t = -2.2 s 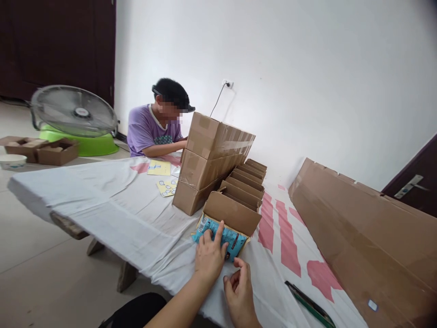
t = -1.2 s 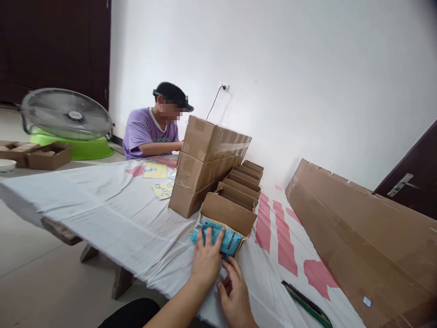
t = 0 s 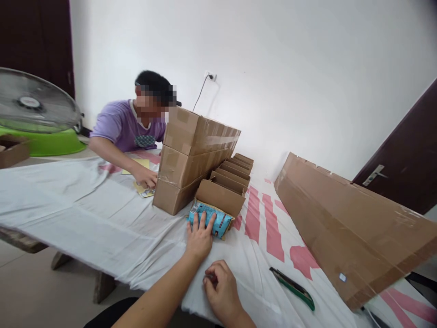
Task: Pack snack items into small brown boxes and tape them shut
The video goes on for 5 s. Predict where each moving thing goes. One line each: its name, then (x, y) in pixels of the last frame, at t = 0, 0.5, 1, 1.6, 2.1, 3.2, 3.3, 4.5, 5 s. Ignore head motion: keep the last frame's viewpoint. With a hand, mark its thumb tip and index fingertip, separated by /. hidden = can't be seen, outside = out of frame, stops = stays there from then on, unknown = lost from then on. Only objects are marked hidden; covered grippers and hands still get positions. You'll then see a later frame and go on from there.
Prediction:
left hand: (207, 234)/(214, 216) (209, 237)/(213, 219) (206, 243)/(208, 222) (202, 257)/(195, 239) (202, 260)/(195, 240) unknown
right hand: (210, 284)/(206, 280) (197, 295)/(197, 272) (191, 317)/(194, 278) outside/(188, 297) outside/(192, 299) outside/(193, 300) outside/(194, 299) outside/(202, 314) (239, 241)/(240, 234)

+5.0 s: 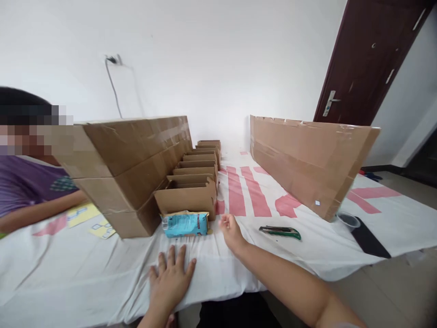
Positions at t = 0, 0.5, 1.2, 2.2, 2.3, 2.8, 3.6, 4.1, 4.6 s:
small brown cardboard box: hidden hidden (60, 267) (132, 263) (150, 266) (187, 260) (198, 264) (199, 262) (200, 261)
green utility knife: (281, 232) (281, 232) (281, 232) (281, 232) (281, 232) (281, 232) (203, 219) (219, 215) (256, 222)
left hand: (190, 260)/(181, 247) (189, 263)/(181, 248) (188, 263)/(182, 251) (81, 252)/(79, 246) (108, 252)/(104, 246) (139, 251)/(153, 242) (166, 301)/(178, 255) (170, 298)/(177, 258) (168, 299)/(174, 255)
right hand: (220, 224)/(220, 217) (212, 225)/(213, 213) (212, 222)/(208, 220) (210, 220)/(208, 219) (208, 220)/(207, 218) (250, 228)/(248, 223) (195, 224)/(185, 223) (205, 228)/(199, 239) (253, 226)/(242, 222)

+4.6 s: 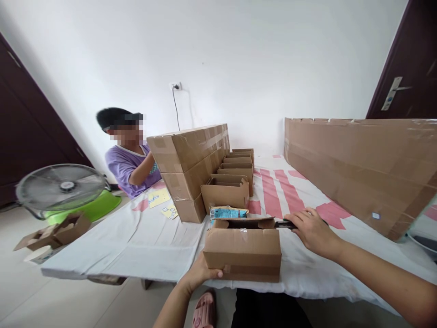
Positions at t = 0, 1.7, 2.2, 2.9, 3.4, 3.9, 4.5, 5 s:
small brown cardboard box: (243, 250) (240, 249) (234, 245) (243, 248) (246, 251) (248, 254) stops
green utility knife: (299, 223) (309, 248) stops
left hand: (221, 274)/(221, 241) (221, 273)/(222, 243) (220, 265)/(218, 246) (213, 227)/(214, 210) (236, 242)/(241, 233) (236, 243)/(241, 234) (237, 242)/(242, 233) (234, 246)/(237, 235)
right hand: (295, 227)/(283, 222) (257, 240)/(252, 246) (335, 271)/(331, 269) (348, 284)/(336, 274) (321, 244)/(318, 247) (246, 233)/(242, 225) (246, 232)/(242, 228) (255, 236)/(242, 227)

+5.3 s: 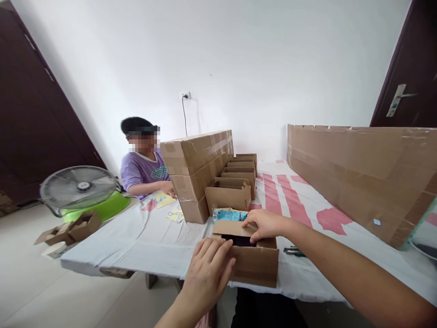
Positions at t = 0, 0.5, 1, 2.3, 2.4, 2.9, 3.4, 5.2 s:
small brown cardboard box: (246, 253) (244, 257) (244, 258) (246, 251) (241, 246) (239, 243) (244, 251) (235, 253)
left hand: (230, 255)/(234, 243) (228, 272)/(234, 266) (226, 274)/(232, 270) (231, 263)/(235, 257) (233, 261)/(236, 253) (240, 259)/(239, 247) (235, 288)/(232, 275) unknown
right hand: (251, 244)/(242, 228) (240, 251)/(241, 243) (243, 241)/(243, 241) (286, 214)/(285, 218) (304, 224)/(304, 228) (352, 302)/(347, 298) (281, 268)/(271, 249) (272, 284)/(261, 269)

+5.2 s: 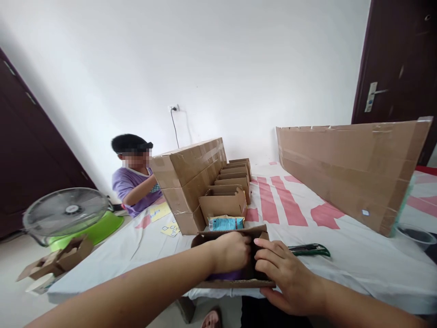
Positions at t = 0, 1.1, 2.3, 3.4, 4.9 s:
small brown cardboard box: (231, 261) (233, 250) (232, 250) (219, 227) (237, 199)
purple tissue pack: hidden (225, 179) (290, 264) (261, 262) (260, 260)
right hand: (266, 287)/(255, 273) (230, 186)/(234, 179) (301, 274)/(285, 249) (270, 286)/(267, 260) (270, 284)/(266, 259)

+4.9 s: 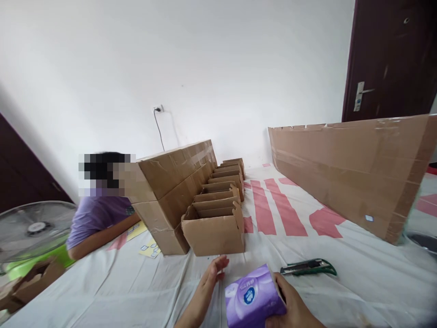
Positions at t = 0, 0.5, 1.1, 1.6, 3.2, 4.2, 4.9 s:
purple tissue pack: (255, 297) (244, 297) (213, 261) (214, 253) (215, 241) stops
small brown cardboard box with label: hidden hidden hidden (104, 225) hidden (210, 294) (209, 294)
left hand: (216, 265)/(227, 258) (228, 316)/(229, 269) (210, 277)/(215, 254) (213, 264)/(215, 246) unknown
right hand: outside/(262, 288) (262, 325)/(260, 271) (265, 311)/(259, 290) (265, 313)/(260, 298) (264, 314)/(260, 305) (246, 317)/(247, 295) (243, 311)/(246, 299)

